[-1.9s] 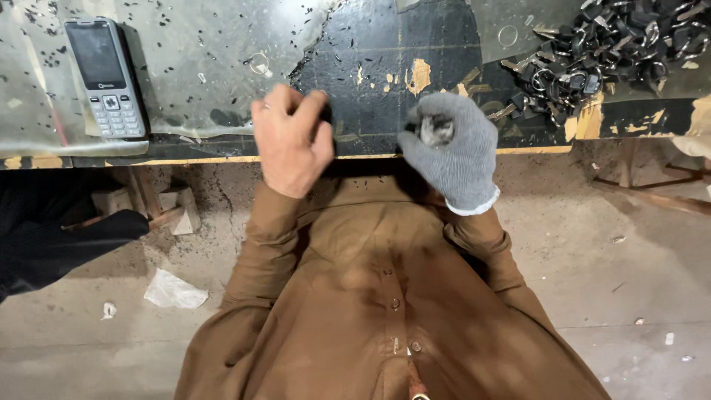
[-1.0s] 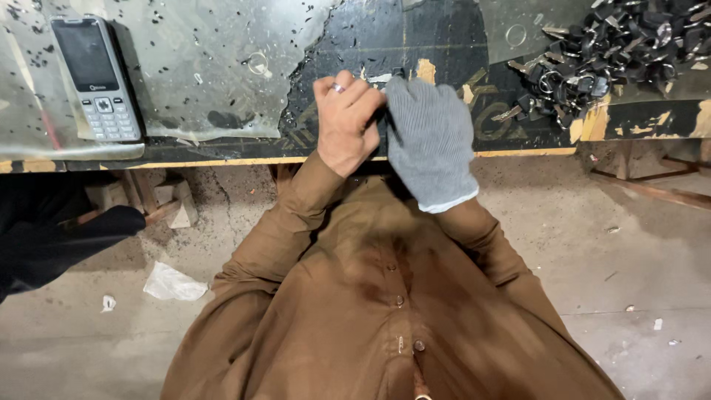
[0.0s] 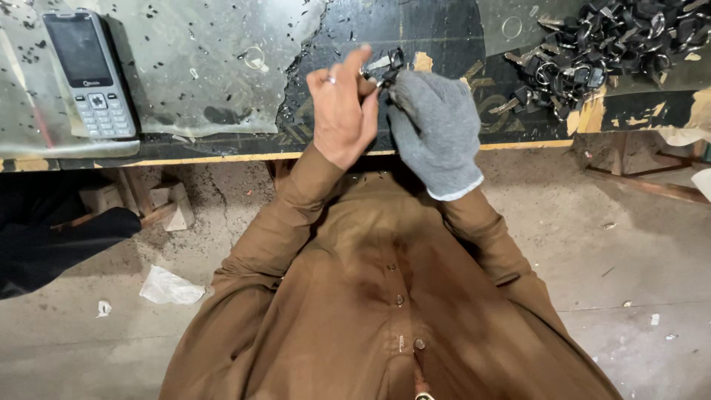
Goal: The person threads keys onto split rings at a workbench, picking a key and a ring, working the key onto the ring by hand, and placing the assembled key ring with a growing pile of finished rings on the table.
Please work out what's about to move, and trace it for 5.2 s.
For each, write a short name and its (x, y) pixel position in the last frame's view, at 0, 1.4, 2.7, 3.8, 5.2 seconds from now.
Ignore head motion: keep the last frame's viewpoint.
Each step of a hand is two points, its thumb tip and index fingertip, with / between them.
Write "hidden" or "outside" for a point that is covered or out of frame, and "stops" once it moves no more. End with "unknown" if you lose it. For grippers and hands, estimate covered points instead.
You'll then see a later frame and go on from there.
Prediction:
small tool with white wrapped handle: (398, 98) hidden hidden (566, 121) (523, 87)
heap of black-headed keys: (605, 53) (605, 53) (605, 53) (638, 44) (563, 52)
left hand: (370, 92)/(364, 48) (378, 100)/(382, 63) (370, 101)/(385, 91) (541, 100)/(561, 86) (490, 96)/(512, 59)

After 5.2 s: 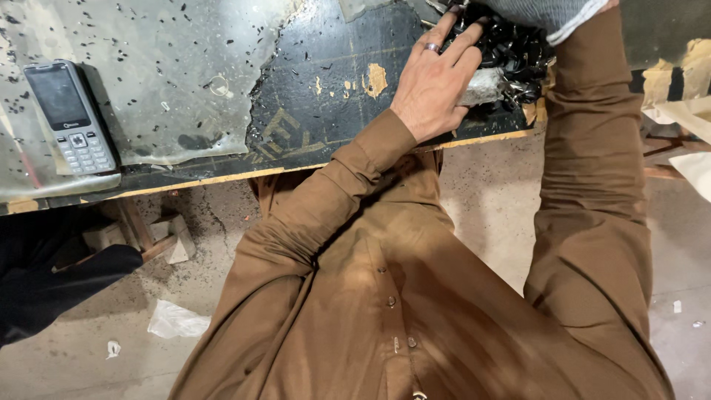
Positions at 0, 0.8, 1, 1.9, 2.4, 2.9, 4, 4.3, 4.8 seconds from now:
small tool with white wrapped handle: (485, 87) (438, 60) (417, 48) (423, 166) (386, 173) (380, 138) (366, 110) (403, 148) (427, 71)
heap of black-headed keys: (513, 50) (463, 80) (496, 63) (493, 58) stops
black-headed keys on a ring: hidden hidden hidden hidden (363, 178) (373, 80) (344, 67) (359, 150) hidden

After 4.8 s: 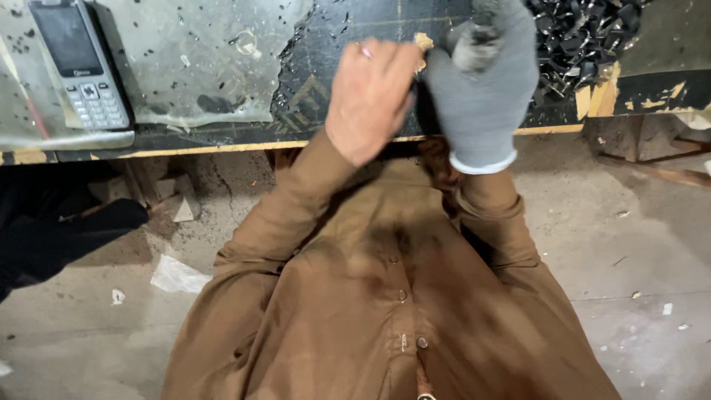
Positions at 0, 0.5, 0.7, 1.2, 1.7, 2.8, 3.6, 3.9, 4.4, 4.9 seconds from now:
small tool with white wrapped handle: (478, 47) (404, 87) (402, 88) (399, 90) (396, 92) hidden (471, 117) (434, 132) (416, 95) (416, 84)
black-headed keys on a ring: hidden (393, 58) (392, 53) (390, 47) (385, 39) (370, 55) hidden hidden hidden hidden
black-headed keys on a ring: hidden hidden hidden hidden hidden hidden hidden (400, 143) (394, 57) (393, 53)
left hand: (395, 85)/(410, 55) (367, 85)/(376, 70) (369, 86)/(378, 78) (376, 81)/(379, 72) (366, 68)/(354, 19) (355, 102)/(350, 69) (433, 65)/(472, 9) (400, 139)/(410, 119) (378, 82)/(384, 67) (382, 74)/(383, 58)
right hand: (437, 62)/(477, 7) (395, 97)/(405, 68) (389, 95)/(393, 79) (390, 91)/(390, 67) (396, 101)/(397, 68) (368, 105)/(362, 75) (432, 130)/(478, 76) (408, 132)/(421, 102) (407, 101)/(417, 73) (405, 87)/(414, 58)

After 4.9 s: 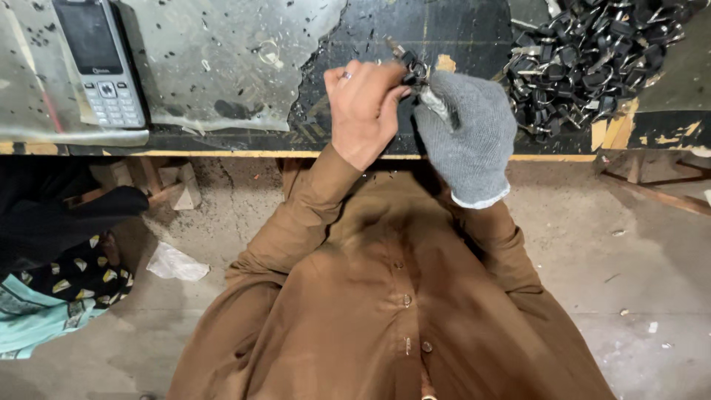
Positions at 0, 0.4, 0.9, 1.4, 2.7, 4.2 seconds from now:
small tool with white wrapped handle: (433, 103) (424, 99) (411, 93) (415, 93) (477, 128) (418, 106)
black-headed keys on a ring: (412, 69) (413, 57) (408, 60) (397, 60) hidden hidden
left hand: (399, 89)/(402, 74) (395, 91)/(411, 75) (378, 85)/(402, 61) (378, 94)/(388, 61) (489, 42)/outside (392, 105)/(401, 90)
right hand: (422, 104)/(434, 77) (412, 102)/(417, 79) (414, 107)/(416, 84) (407, 104)/(413, 86) (441, 139)/(491, 82) (413, 115)/(418, 98)

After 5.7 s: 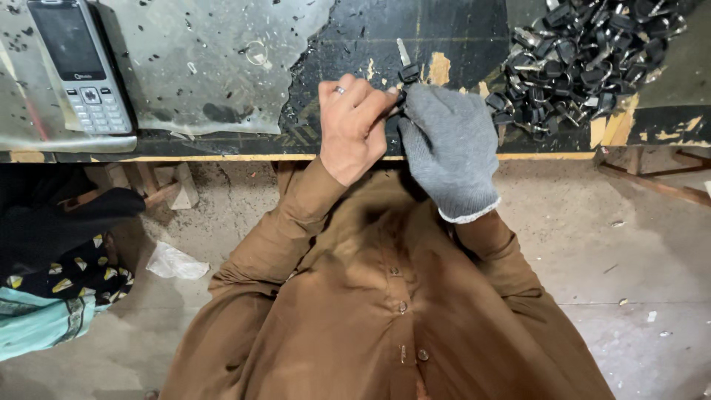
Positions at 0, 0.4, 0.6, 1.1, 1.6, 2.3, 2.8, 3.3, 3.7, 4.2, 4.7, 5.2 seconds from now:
small tool with white wrapped handle: hidden (425, 112) (422, 117) (411, 135) (449, 140) (457, 129) (435, 144) (458, 122) (457, 105) (450, 116) (443, 127) (437, 138)
black-headed keys on a ring: (407, 80) (410, 74) (412, 68) (386, 54) (406, 195) hidden hidden hidden hidden hidden hidden hidden
black-headed keys on a ring: hidden hidden hidden hidden hidden hidden (405, 160) (413, 103) (420, 59) (404, 89) (416, 66) (415, 98)
left hand: (381, 110)/(397, 96) (392, 99)/(397, 89) (390, 102)/(396, 93) (368, 85)/(366, 53) (376, 176)/(402, 148) unknown
right hand: (401, 120)/(408, 106) (411, 115)/(421, 89) (406, 113)/(409, 91) (405, 135)/(410, 113) (461, 125)/(457, 95) (424, 144)/(469, 85) (406, 156)/(422, 116) (432, 116)/(466, 79) (442, 101)/(463, 80) (407, 116)/(410, 101) (404, 104)/(410, 92) (420, 130)/(448, 70)

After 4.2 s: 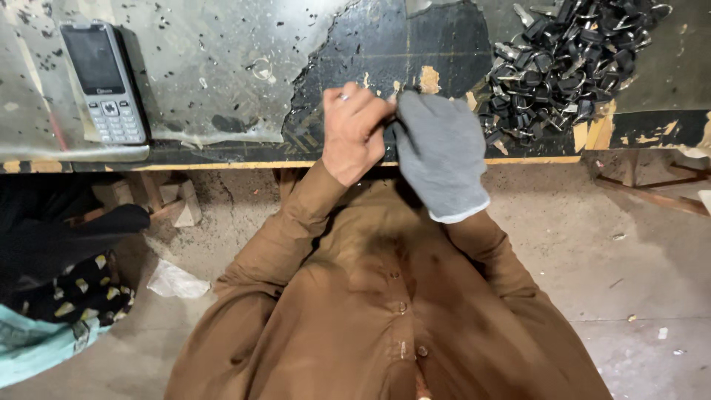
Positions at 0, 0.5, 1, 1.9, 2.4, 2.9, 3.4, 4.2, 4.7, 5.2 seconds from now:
small tool with white wrapped handle: (442, 126) (436, 136) (431, 146) (436, 160) (433, 134) (410, 115) (414, 112) hidden hidden hidden
black-headed keys on a ring: (399, 102) (409, 81) (409, 110) (409, 166) (408, 84) (399, 89) (397, 86) (391, 77) (392, 69) (373, 79)
left hand: (379, 119)/(391, 108) (384, 109)/(389, 99) (400, 146)/(412, 124) (398, 162)/(413, 149) (396, 102)/(398, 90) (383, 111)/(391, 104) (384, 99)/(384, 83) (376, 104)/(373, 70) (377, 114)/(376, 85) (359, 123)/(356, 89)
right hand: (402, 126)/(405, 112) (399, 116)/(404, 105) (415, 140)/(439, 83) (415, 152)/(427, 109) (415, 140)/(433, 104) (410, 121)/(414, 87) (406, 114)/(410, 85) (393, 123)/(395, 101) (392, 120)/(388, 92) (372, 126)/(366, 97)

